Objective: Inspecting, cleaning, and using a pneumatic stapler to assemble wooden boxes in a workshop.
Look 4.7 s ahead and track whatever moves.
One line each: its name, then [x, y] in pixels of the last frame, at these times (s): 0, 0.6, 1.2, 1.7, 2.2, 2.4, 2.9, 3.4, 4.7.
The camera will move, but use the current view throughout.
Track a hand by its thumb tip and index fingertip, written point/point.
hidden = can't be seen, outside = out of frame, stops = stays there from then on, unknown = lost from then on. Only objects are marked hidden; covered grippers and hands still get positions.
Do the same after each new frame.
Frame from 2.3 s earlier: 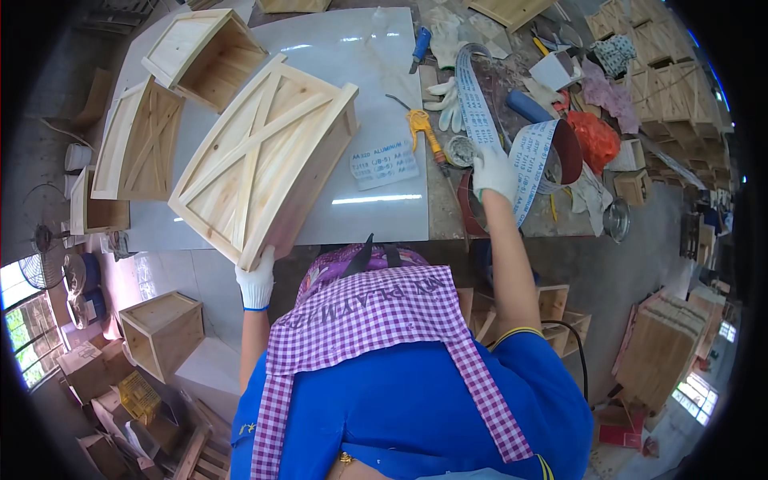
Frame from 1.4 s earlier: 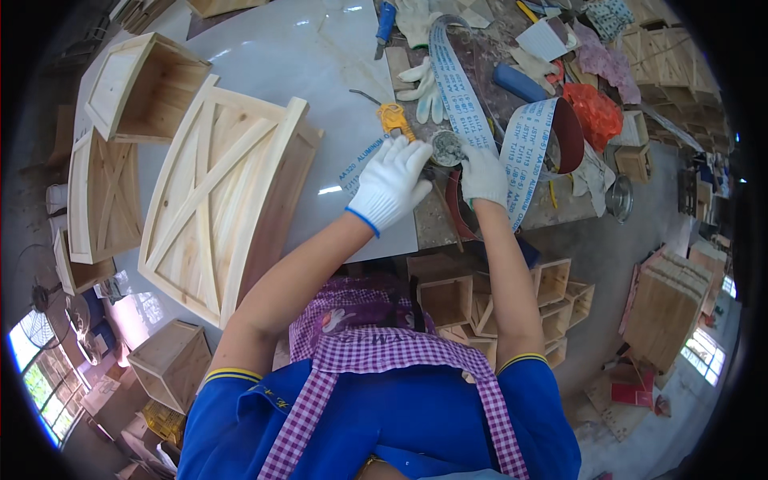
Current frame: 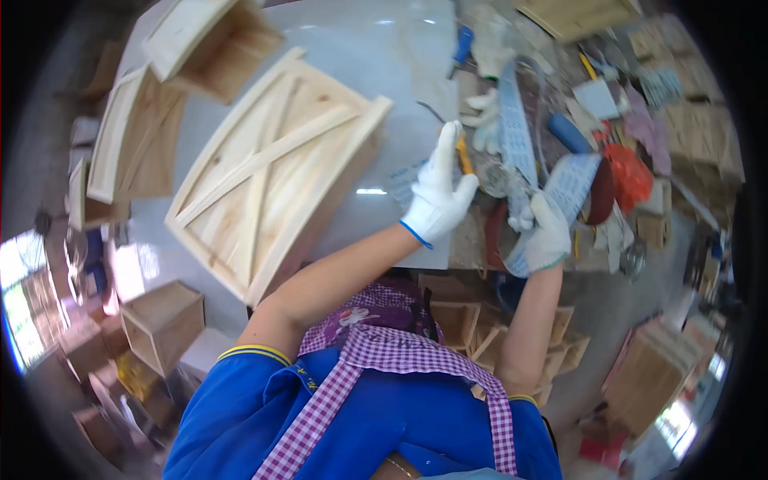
small metal putty knife: [520, 202] [315, 138] [313, 138] [304, 133] [293, 160] [298, 137] [299, 161] [290, 159] [353, 139]
left hand: [471, 183]/[454, 126] [290, 281]/[247, 234] [267, 266]/[236, 232] [267, 267]/[243, 234] [265, 270]/[245, 239] [266, 270]/[245, 240] [267, 256]/[235, 216] [283, 187]/[250, 140] [315, 326]/[303, 296]
right hand: [534, 196]/[522, 192] [341, 138]/[336, 138] [331, 137]/[337, 132] [334, 136]/[324, 120] [331, 161]/[306, 150] [331, 147]/[314, 132] [337, 159]/[313, 150] [331, 160]/[304, 149] [370, 162]/[356, 150]

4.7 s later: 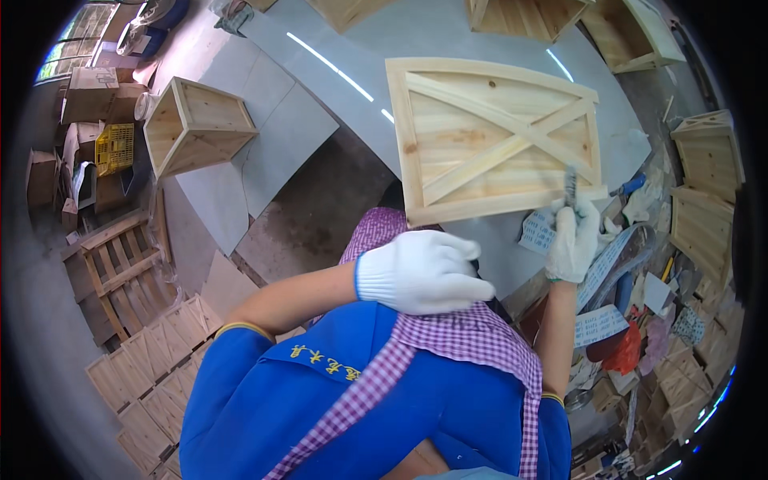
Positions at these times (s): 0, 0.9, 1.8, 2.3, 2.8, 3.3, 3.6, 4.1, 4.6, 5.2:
small metal putty knife: [570, 188] [426, 234] [433, 233] [455, 253] [431, 225] [449, 236] [427, 229] [428, 235] [442, 233] [459, 239]
left hand: [462, 292]/[484, 266] [407, 215]/[435, 162] [415, 219]/[439, 163] [420, 221]/[439, 164] [421, 216]/[437, 164] [420, 217]/[435, 166] [418, 217]/[434, 166] [419, 216]/[435, 165] [418, 218]/[435, 165] [416, 212]/[436, 163]
right hand: [565, 213]/[563, 195] [432, 254]/[441, 238] [434, 249]/[437, 241] [448, 265]/[452, 255] [433, 254]/[439, 239] [443, 259]/[453, 247] [431, 253]/[438, 240] [439, 263]/[440, 247] [449, 259]/[452, 241] [456, 258]/[464, 245]

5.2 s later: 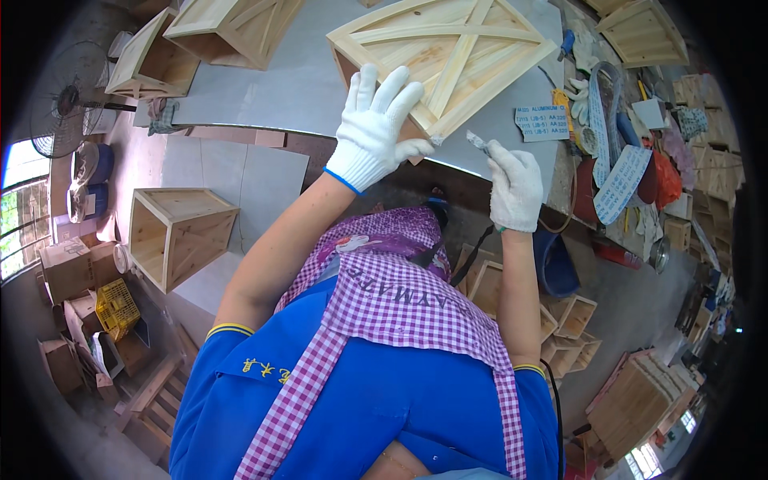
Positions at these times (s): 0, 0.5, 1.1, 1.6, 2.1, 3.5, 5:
wooden planter box with X-braced sides: [438, 58] [440, 57] [438, 60] [438, 57] [436, 57] [457, 28] [524, 27]
small metal putty knife: [479, 144] [451, 144] [443, 144] [442, 143] [456, 144] [548, 65] [588, 121]
left hand: [427, 147]/[417, 88] [433, 143]/[412, 89] [428, 146]/[411, 89] [433, 147]/[413, 89] [434, 162]/[414, 92] [470, 92]/[437, 76] [611, 135]/[571, 108]
right hand: [488, 163]/[487, 143] [462, 166]/[463, 147] [461, 167]/[463, 146] [467, 162]/[469, 142] [472, 161]/[469, 143] [552, 79]/[540, 72] [582, 139]/[589, 124]

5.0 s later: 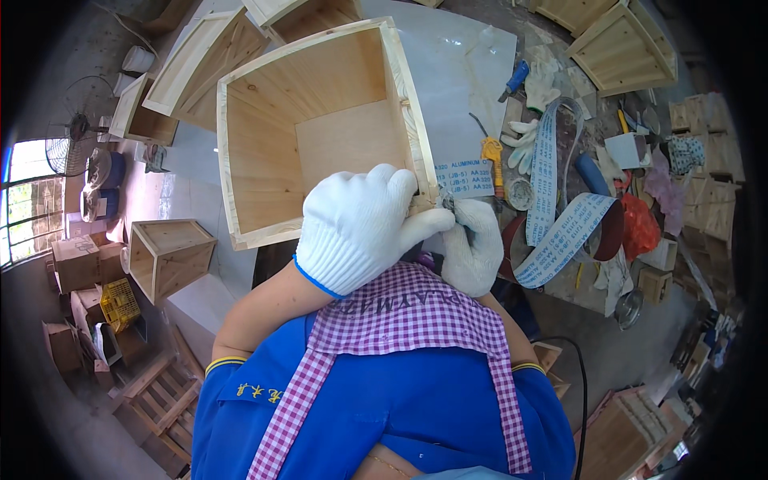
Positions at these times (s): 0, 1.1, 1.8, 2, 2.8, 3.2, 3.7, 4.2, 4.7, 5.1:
small metal putty knife: [448, 202] [460, 204] [454, 189] [441, 180] [443, 197] [456, 206] [457, 208] [462, 189] [453, 210] [445, 216]
right hand: [437, 224]/[448, 206] [477, 214]/[479, 197] [471, 178]/[458, 161] [457, 170]/[447, 152] [486, 211]/[461, 191] [494, 216]/[471, 197] [497, 212]/[470, 195] [488, 206]/[478, 189] [460, 230]/[463, 214] [468, 248]/[455, 226]

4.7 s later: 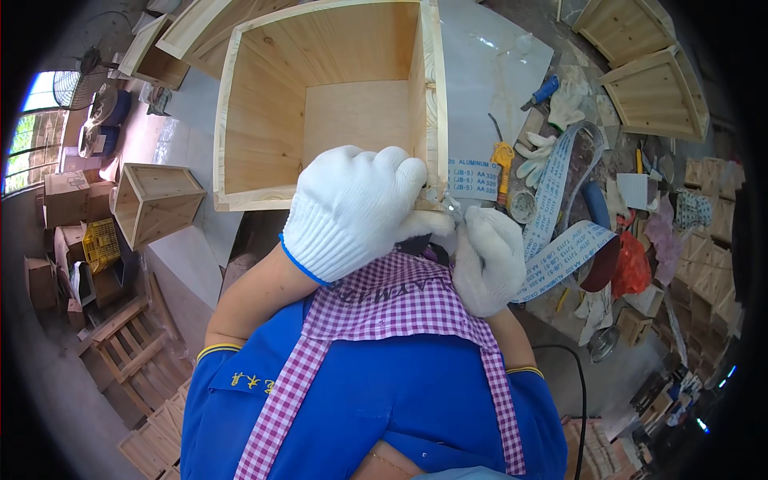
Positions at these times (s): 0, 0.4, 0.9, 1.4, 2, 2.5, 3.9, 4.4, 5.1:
small metal putty knife: [455, 210] [445, 215] [454, 216] [463, 190] [453, 209] [451, 207] [448, 214] [452, 204] [437, 206]
left hand: [440, 226]/[395, 188] [430, 221]/[395, 182] [433, 227]/[395, 184] [437, 228]/[396, 185] [438, 239]/[429, 105] [435, 242]/[431, 107] [432, 240]/[437, 117] unknown
right hand: [458, 232]/[465, 216] [462, 252]/[454, 227] [476, 240]/[479, 215] [482, 216]/[483, 189] [492, 224]/[475, 199] [489, 227]/[473, 202] [479, 240]/[468, 210] [469, 228]/[472, 198] [460, 228]/[460, 198]

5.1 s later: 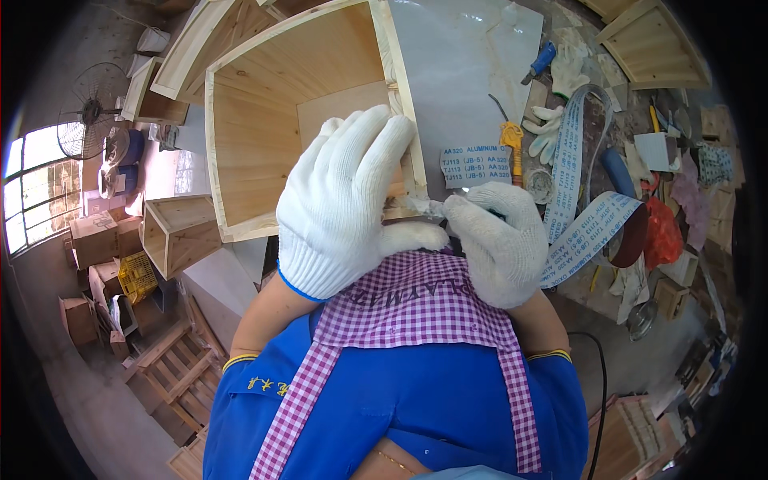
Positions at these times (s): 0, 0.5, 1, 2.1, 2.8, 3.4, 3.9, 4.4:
small metal putty knife: [428, 209] [458, 201] [457, 178] [436, 198] [432, 210] [452, 208] [432, 209] [430, 216]
left hand: [429, 241]/[406, 123] [434, 253]/[405, 131] [423, 313]/[411, 187] [436, 226]/[421, 135] [441, 260]/[422, 136] [443, 274]/[418, 133] [441, 268]/[414, 131] [444, 270]/[411, 120]
right hand: [458, 227]/[450, 197] [476, 221]/[471, 200] [468, 200]/[468, 175] [432, 222]/[437, 197] [420, 244]/[432, 214] [443, 234]/[453, 209] [454, 224]/[452, 199] [454, 230]/[449, 203]

